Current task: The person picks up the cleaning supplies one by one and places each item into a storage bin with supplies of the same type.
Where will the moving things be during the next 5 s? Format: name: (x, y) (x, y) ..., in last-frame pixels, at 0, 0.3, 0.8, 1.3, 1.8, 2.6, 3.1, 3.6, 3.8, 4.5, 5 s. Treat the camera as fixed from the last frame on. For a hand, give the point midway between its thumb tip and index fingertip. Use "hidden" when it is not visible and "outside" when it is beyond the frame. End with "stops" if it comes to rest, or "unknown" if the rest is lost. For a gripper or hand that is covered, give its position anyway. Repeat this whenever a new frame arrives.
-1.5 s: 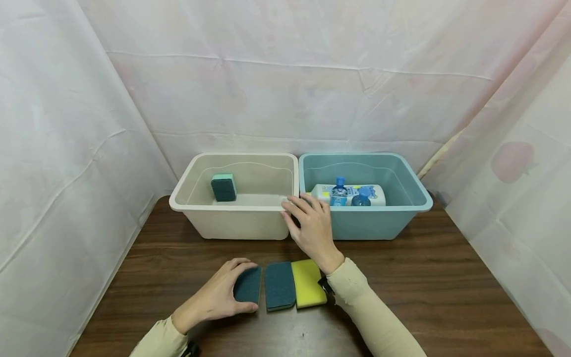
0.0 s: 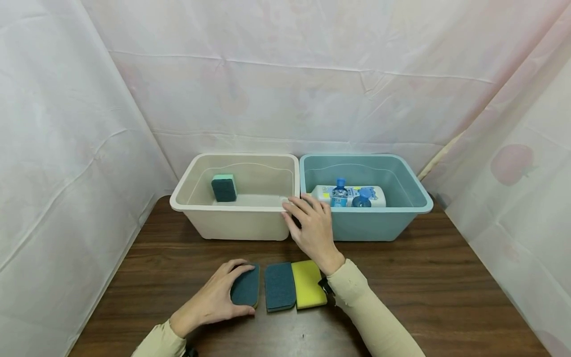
yellow sponge with dark green scouring pad: (245, 286) (244, 285) (244, 283) (245, 279) (241, 274) (240, 268) (239, 264) (238, 259) (239, 258) (237, 249) (235, 241)
left hand: (253, 291) (252, 289) (253, 289) (254, 283) (252, 278) (250, 273) (249, 270) (247, 264) (247, 263) (245, 254) (241, 246)

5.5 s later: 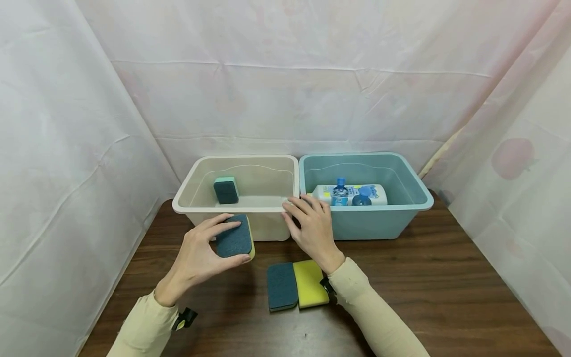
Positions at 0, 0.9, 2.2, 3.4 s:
yellow sponge with dark green scouring pad: (235, 238) (236, 222) (234, 202) (243, 188)
left hand: (241, 242) (242, 226) (241, 205) (249, 188)

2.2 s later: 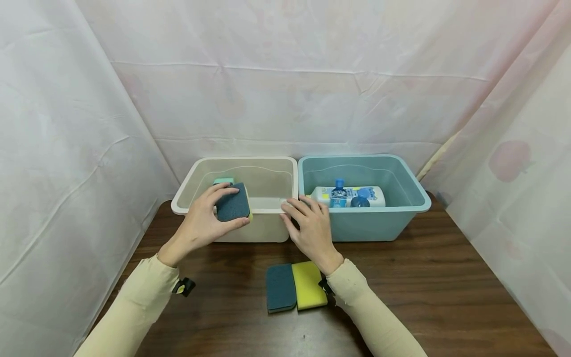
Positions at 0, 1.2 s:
yellow sponge with dark green scouring pad: (233, 203) (242, 189)
left hand: (240, 206) (248, 189)

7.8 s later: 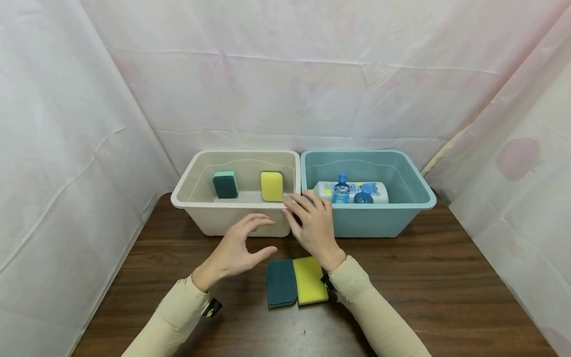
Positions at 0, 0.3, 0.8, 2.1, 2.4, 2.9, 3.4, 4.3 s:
green sponge with dark green scouring pad: (282, 283) (282, 283) (282, 283) (282, 283) (282, 283) (280, 279) (278, 273) (273, 259)
left hand: (274, 239) (281, 253) (284, 271) (286, 289) (286, 289) (284, 284) (282, 277) (276, 262)

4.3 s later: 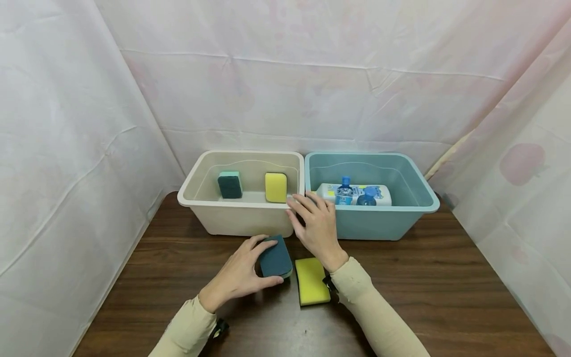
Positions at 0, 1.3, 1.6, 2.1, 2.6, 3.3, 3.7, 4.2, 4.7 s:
green sponge with dark green scouring pad: (276, 258) (275, 245) (273, 243) (271, 240) (272, 233) (271, 227) (269, 228) (267, 219) (264, 211)
left hand: (279, 262) (279, 253) (277, 251) (274, 248) (277, 242) (275, 235) (274, 235) (270, 228) (267, 221)

